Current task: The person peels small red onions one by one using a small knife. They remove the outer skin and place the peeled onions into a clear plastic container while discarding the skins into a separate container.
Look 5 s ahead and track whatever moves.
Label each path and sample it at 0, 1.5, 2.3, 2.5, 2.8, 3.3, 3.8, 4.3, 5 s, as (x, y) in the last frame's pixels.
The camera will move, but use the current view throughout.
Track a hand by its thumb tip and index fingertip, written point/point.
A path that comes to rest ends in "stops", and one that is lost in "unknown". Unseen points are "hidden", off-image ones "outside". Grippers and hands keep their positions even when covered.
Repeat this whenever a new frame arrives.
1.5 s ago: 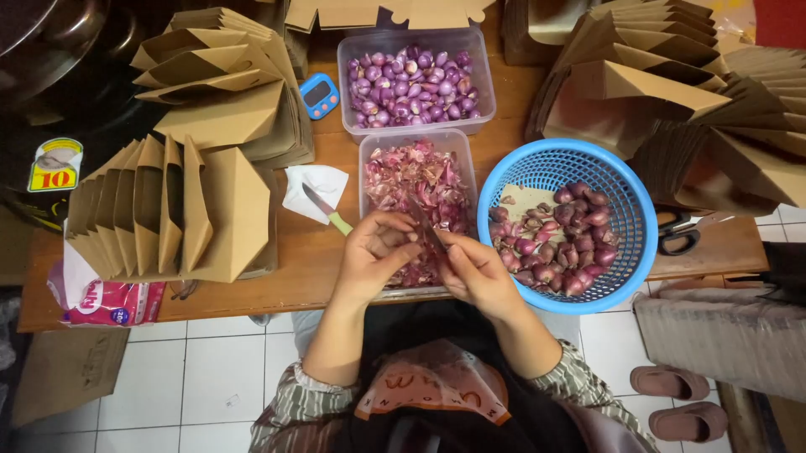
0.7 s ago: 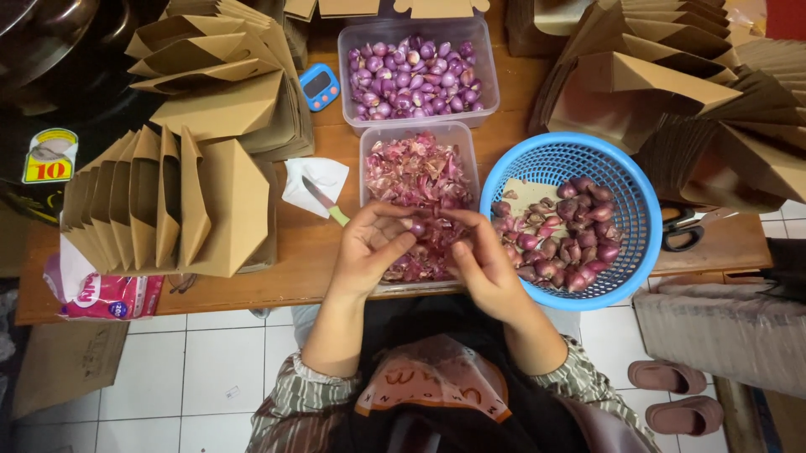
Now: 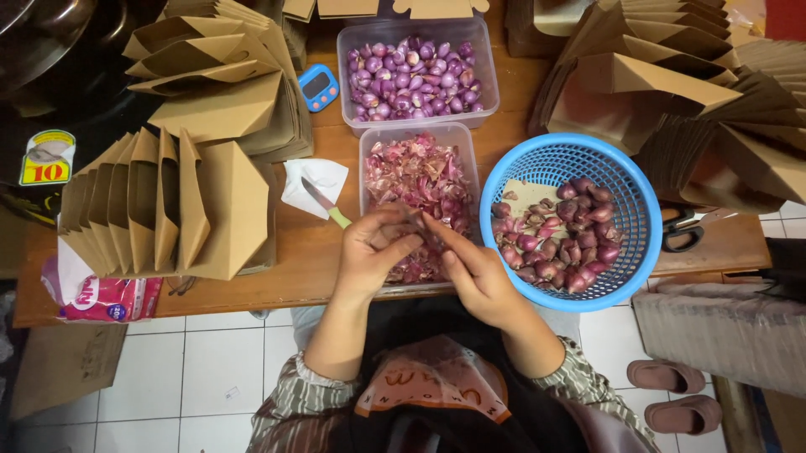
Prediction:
small red-handled knife: (436, 240) (448, 232) (458, 226) (431, 246) (435, 248) (445, 240) (447, 239) (453, 236) (454, 237)
right hand: (451, 253)/(425, 221) (467, 246)/(443, 225) (465, 235)/(447, 216) (446, 248)/(432, 213) (448, 254)/(420, 225) (460, 253)/(433, 227) (461, 250)/(434, 228) (471, 243)/(448, 220) (469, 241)/(449, 212)

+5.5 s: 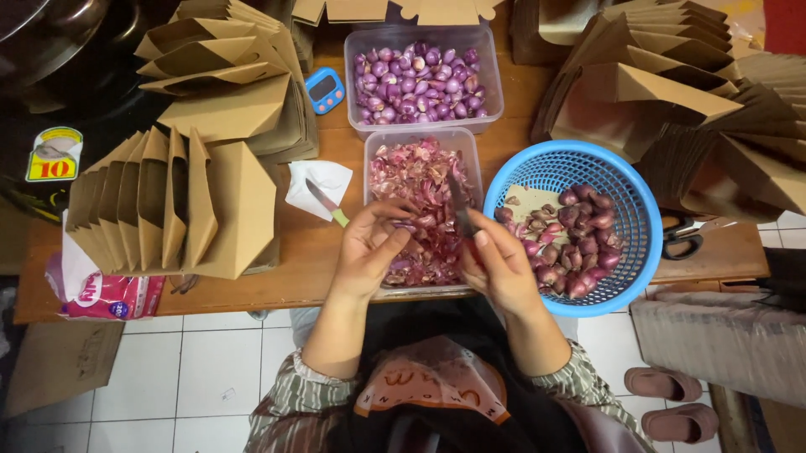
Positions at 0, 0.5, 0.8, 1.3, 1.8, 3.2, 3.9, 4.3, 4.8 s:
small red-handled knife: (467, 229) (459, 227) (455, 228) (461, 231) (454, 236) (437, 237) (435, 234) (434, 234) (440, 236)
right hand: (480, 235)/(466, 207) (462, 241)/(452, 218) (465, 245)/(445, 213) (468, 242)/(447, 217) (465, 245)/(442, 217) (451, 248)/(432, 215) stops

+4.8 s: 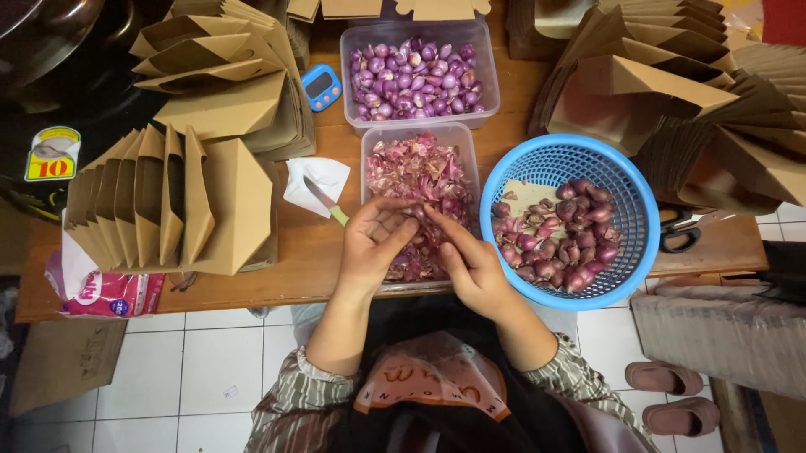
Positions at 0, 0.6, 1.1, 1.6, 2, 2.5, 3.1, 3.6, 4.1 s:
right hand: (448, 241)/(426, 208) (446, 236)/(421, 207) (462, 233)/(442, 212) (448, 246)/(427, 211) (449, 250)/(430, 223) stops

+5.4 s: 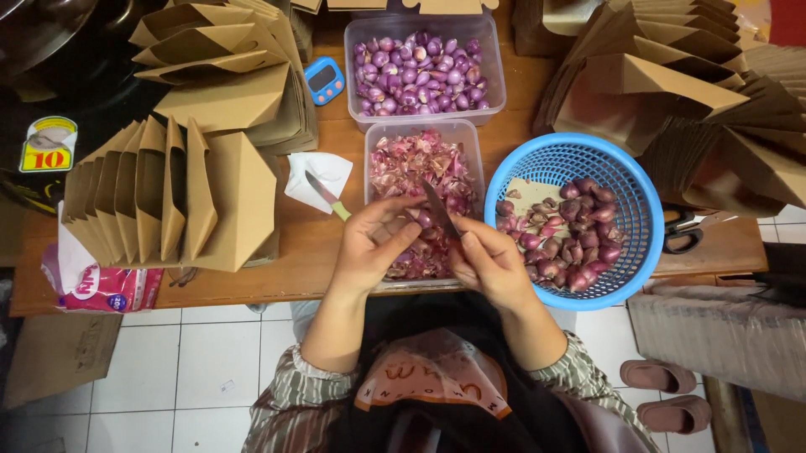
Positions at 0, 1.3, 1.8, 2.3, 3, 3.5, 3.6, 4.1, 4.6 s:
small red-handled knife: (451, 230) (442, 227) (440, 229) (438, 231) (447, 227) (463, 214) (458, 218) (424, 240) (455, 223)
left hand: (420, 228)/(419, 200) (414, 224)/(403, 204) (420, 226)/(409, 205) (417, 225)/(405, 210) (429, 237)/(427, 218) (422, 235)/(421, 211) (415, 231)/(416, 205) (417, 233)/(407, 210) (419, 238)/(412, 211)
right hand: (470, 238)/(448, 216) (456, 238)/(431, 214) (456, 240)/(432, 213) (449, 240)/(427, 210) (468, 232)/(454, 237) (479, 223)/(461, 214) (473, 224)/(457, 211) (443, 253)/(424, 224) (469, 226)/(452, 204)

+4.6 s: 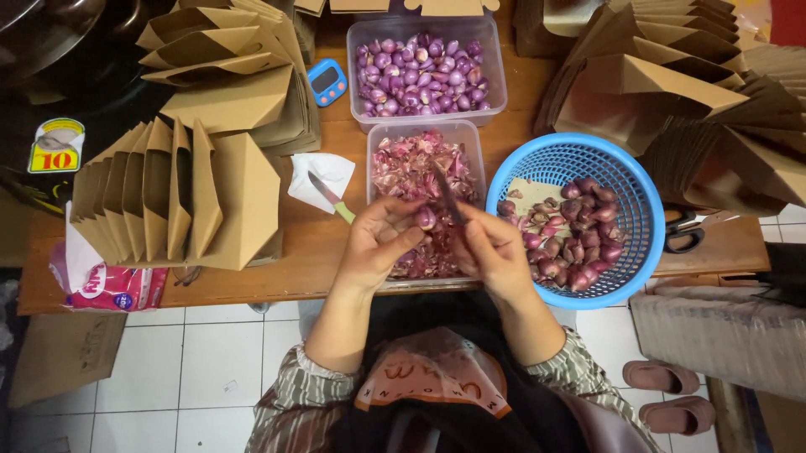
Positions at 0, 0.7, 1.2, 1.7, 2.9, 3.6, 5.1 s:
small red-handled knife: (457, 220) (460, 223) (449, 231) (471, 211) (614, 206) (613, 204) (445, 235)
small purple-red onion: (424, 219) (423, 219) (431, 226) (438, 230) hidden hidden hidden
small brownish onion: hidden hidden hidden hidden hidden (561, 206) (424, 215)
left hand: (422, 235)/(414, 208) (427, 231)/(417, 206) (440, 236)/(425, 223) (441, 240)/(432, 227) (547, 243)/(559, 226) (568, 217)/(569, 209) (430, 226)/(415, 211)
right hand: (471, 223)/(455, 201) (466, 234)/(445, 201) (460, 238)/(444, 202) (482, 218)/(470, 195) (599, 194)/(597, 201) (604, 200)/(603, 176) (456, 243)/(435, 217)

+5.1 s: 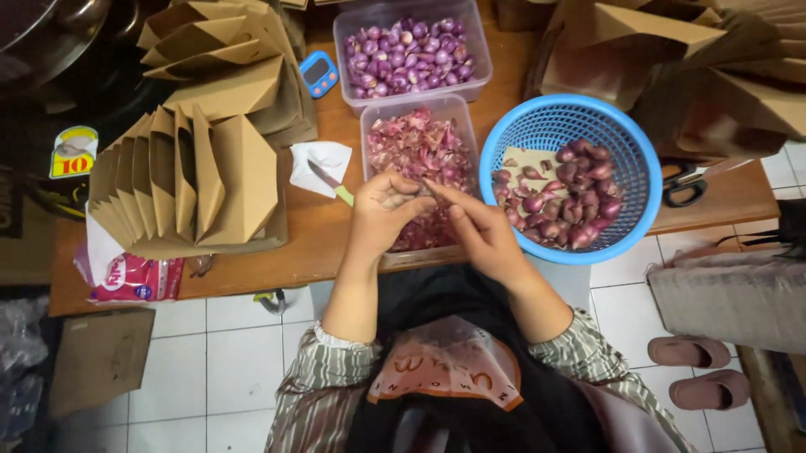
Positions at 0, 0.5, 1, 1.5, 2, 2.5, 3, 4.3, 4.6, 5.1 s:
small red-handled knife: (442, 203) (442, 186) (436, 178) (439, 179) (446, 174) (449, 173) (446, 178) (443, 179) (446, 180) (433, 184)
small brownish onion: (423, 191) (427, 180) (414, 170) (407, 166) (396, 167) (417, 176) (415, 169) (412, 181) stops
left hand: (430, 201)/(414, 189) (431, 186)/(419, 173) (418, 173)/(418, 160) (406, 168)/(412, 158) (388, 167)/(401, 159) (414, 179)/(408, 164) (412, 175)/(413, 152) (413, 186)/(404, 172) (417, 189)/(405, 172) (418, 188)/(404, 180)
right hand: (453, 209)/(430, 186) (461, 195)/(440, 175) (451, 185)/(428, 167) (450, 187)/(431, 167) (459, 185)/(442, 162) (458, 184)/(444, 152) (456, 187)/(439, 156) (460, 187)/(440, 167) (458, 187)/(445, 169) (445, 197)/(423, 172)

